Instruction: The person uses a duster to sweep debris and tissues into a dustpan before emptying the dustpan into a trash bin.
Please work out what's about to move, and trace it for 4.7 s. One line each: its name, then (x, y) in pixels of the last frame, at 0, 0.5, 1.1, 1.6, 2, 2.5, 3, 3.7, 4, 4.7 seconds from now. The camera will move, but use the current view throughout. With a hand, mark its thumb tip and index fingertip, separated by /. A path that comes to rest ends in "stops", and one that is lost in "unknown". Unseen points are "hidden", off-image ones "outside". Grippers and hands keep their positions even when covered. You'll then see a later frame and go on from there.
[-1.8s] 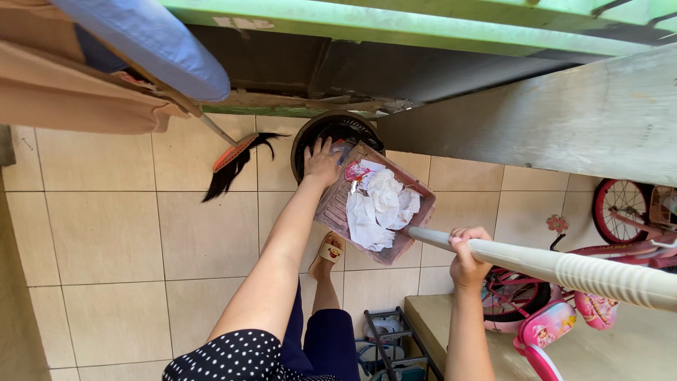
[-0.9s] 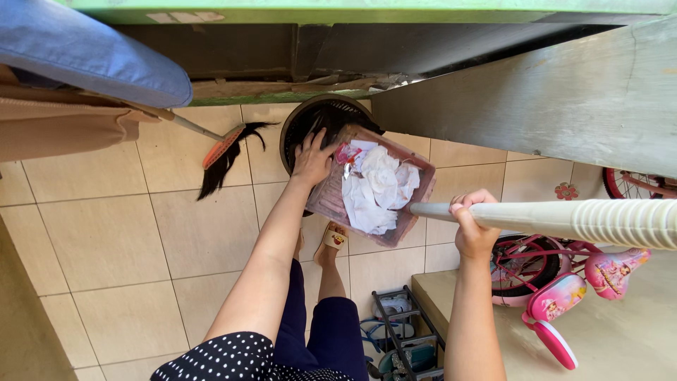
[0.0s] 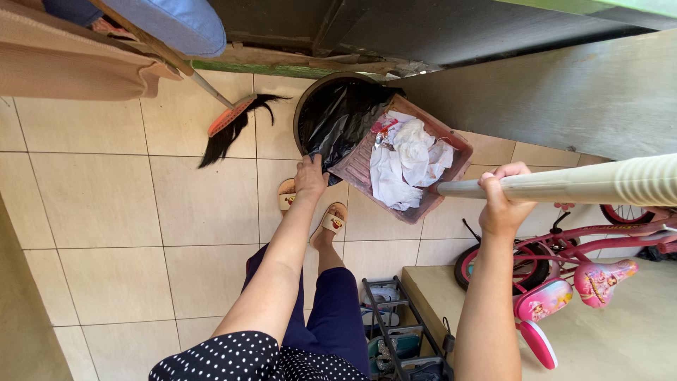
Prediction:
long-handled pink dustpan: (434, 185) (437, 179) (419, 169) (389, 173) (376, 164) (367, 149) (364, 156) (362, 162) (363, 175) (375, 190)
black plastic bin liner: (338, 122) (337, 121) (324, 114) (317, 114) (315, 105) (314, 100) (315, 102) (314, 94) (316, 96) (325, 95)
bunch of crumpled tissues and debris: (406, 159) (409, 153) (393, 147) (374, 153) (365, 147) (350, 136) (336, 128) (335, 110) (333, 114) (350, 98)
left hand: (326, 176)/(318, 157) (314, 174)/(311, 166) (296, 160)/(294, 161) (298, 163)/(297, 151) (299, 157)/(303, 127) (294, 158)/(301, 125) (292, 160)/(299, 127) stops
right hand: (488, 177)/(497, 181) (498, 175)/(508, 178) (484, 158)/(494, 161) (418, 105)/(421, 117) (406, 93)/(413, 101) (401, 84)/(407, 91) (410, 98)/(415, 106) (422, 117)/(427, 119) (419, 127)/(424, 133) (443, 165)/(441, 176)

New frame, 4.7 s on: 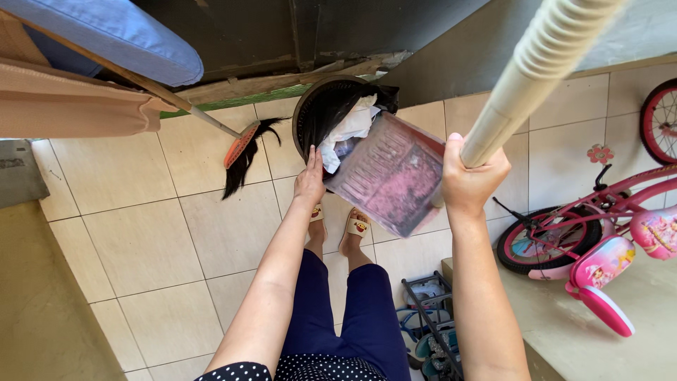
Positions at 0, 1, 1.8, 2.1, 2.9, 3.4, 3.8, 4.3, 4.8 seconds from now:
long-handled pink dustpan: (400, 180) (450, 199) (461, 162) (463, 128) (447, 106) (433, 110) stops
black plastic bin liner: (332, 116) (367, 130) (367, 130) (367, 130) (367, 130) (367, 130) (397, 138) (396, 151) (365, 170)
left hand: (314, 182)/(315, 148) (429, 180)/(440, 158) (544, 172)/(547, 148) (521, 154)/(512, 128) (474, 153)/(461, 136) (438, 159)/(428, 145) (417, 159)/(399, 149) (416, 172)/(420, 161) (304, 187)/(299, 181)
right hand: (458, 136)/(459, 147) (510, 215)/(525, 209) (517, 158)/(522, 147) (502, 125)/(506, 114) (482, 81)/(484, 68) (457, 110)/(455, 110) (421, 103)/(428, 94) (434, 119)/(447, 93) (389, 154)/(389, 153)

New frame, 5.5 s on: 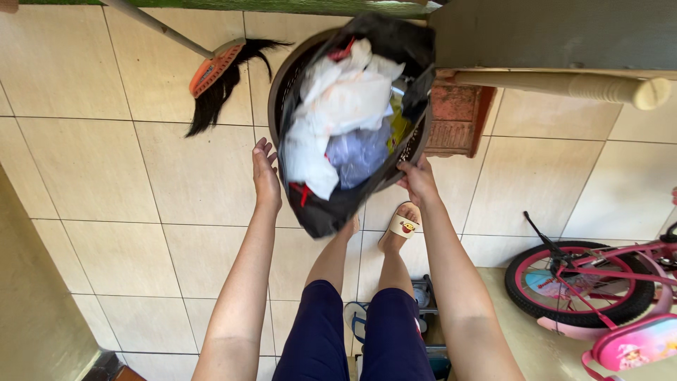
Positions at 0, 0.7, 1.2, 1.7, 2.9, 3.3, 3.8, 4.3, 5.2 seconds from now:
broom with black bristles: (169, 33) (169, 33) (169, 33) (169, 33) (169, 33) (169, 33) (169, 33) (169, 33) outside
round dark mesh trash bin: (351, 114) (475, 183) (480, 145) (490, 149) (496, 160) stops
black plastic bin liner: (360, 185) (476, 236) (475, 208) (482, 204) (509, 307) stops
bunch of crumpled tissues and debris: (338, 106) (511, 186) (510, 158) (521, 159) (534, 176) stops
left hand: (256, 150)/(264, 139) (390, 179)/(388, 169) (420, 189)/(411, 179) (436, 194)/(426, 183) outside outside outside unknown
right hand: (400, 165)/(402, 150) (502, 237)/(508, 222) (495, 201)/(499, 192) (497, 210)/(516, 203) outside outside outside unknown

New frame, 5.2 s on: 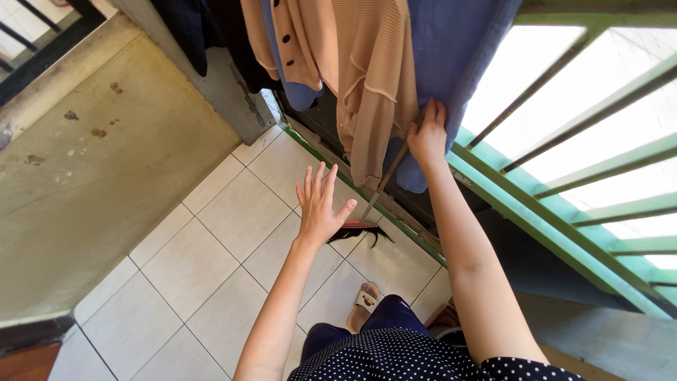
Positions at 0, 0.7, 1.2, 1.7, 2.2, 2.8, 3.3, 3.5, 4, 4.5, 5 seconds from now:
broom with black bristles: (382, 186) (385, 208) (371, 240) (333, 284) (388, 324) (360, 287) (385, 314) (370, 300) (331, 280) (342, 315) (290, 268)
left hand: (355, 202)/(335, 166) (385, 217)/(383, 187) (371, 255)/(373, 246) (341, 349)/(344, 341) (358, 344)/(351, 341) (341, 315)/(338, 320) (350, 329)/(346, 338) (328, 320)/(330, 324) (302, 336)/(295, 346) (302, 309)/(298, 316) (251, 305)/(234, 309)
right hand: (415, 124)/(433, 98) (392, 193)/(395, 185) (386, 233)/(375, 231) (355, 275)/(348, 270) (375, 304)/(371, 298) (335, 274)/(335, 279) (357, 299)/(357, 302) (337, 288)/(337, 294) (306, 276)/(305, 284) (322, 294)/(319, 299) (283, 257)/(279, 266)

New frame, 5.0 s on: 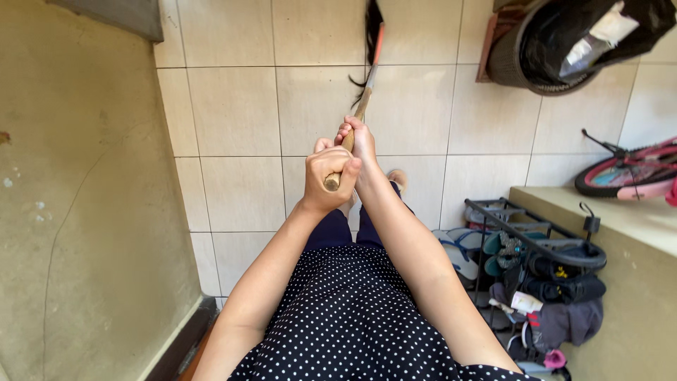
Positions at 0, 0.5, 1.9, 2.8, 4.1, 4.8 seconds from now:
broom with black bristles: (363, 104) (449, 181) (441, 223) (383, 237) (385, 156) (327, 143)
left hand: (359, 155)/(347, 176) (405, 180)/(399, 192) (406, 242)/(401, 258) (343, 241)/(340, 249) (312, 171)/(316, 187) (249, 193)/(250, 216)
right hand: (346, 114)/(351, 125) (416, 168)/(415, 171) (394, 206)/(395, 212) (361, 216)/(359, 222) (344, 155)/(345, 158) (296, 156)/(297, 158)

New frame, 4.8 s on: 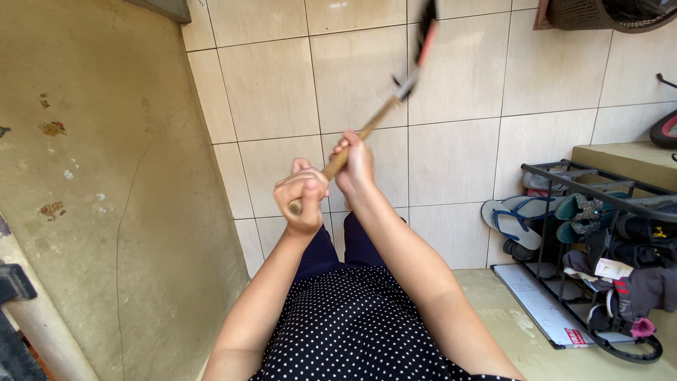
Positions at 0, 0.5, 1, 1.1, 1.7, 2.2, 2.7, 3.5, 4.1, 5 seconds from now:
broom with black bristles: (383, 112) (401, 161) (321, 139) (341, 147) (443, 207) (417, 185) (485, 253) (384, 210) (407, 264) (255, 249)
left hand: (313, 177)/(315, 201) (341, 171)/(342, 190) (304, 202)/(293, 224) (312, 226)/(302, 243) (402, 217)/(394, 228) (413, 248)/(402, 260) (452, 268)/(439, 278) (386, 267)/(382, 277) (372, 276)/(367, 281) (253, 350)/(234, 356)
right hand: (345, 133)/(347, 135) (364, 157)/(365, 162) (300, 146)/(304, 156) (315, 157)/(317, 166) (399, 193)/(399, 197) (363, 179)/(364, 186) (434, 231)/(432, 234) (347, 199)/(347, 202) (385, 241)/(379, 240) (267, 235)/(263, 239)

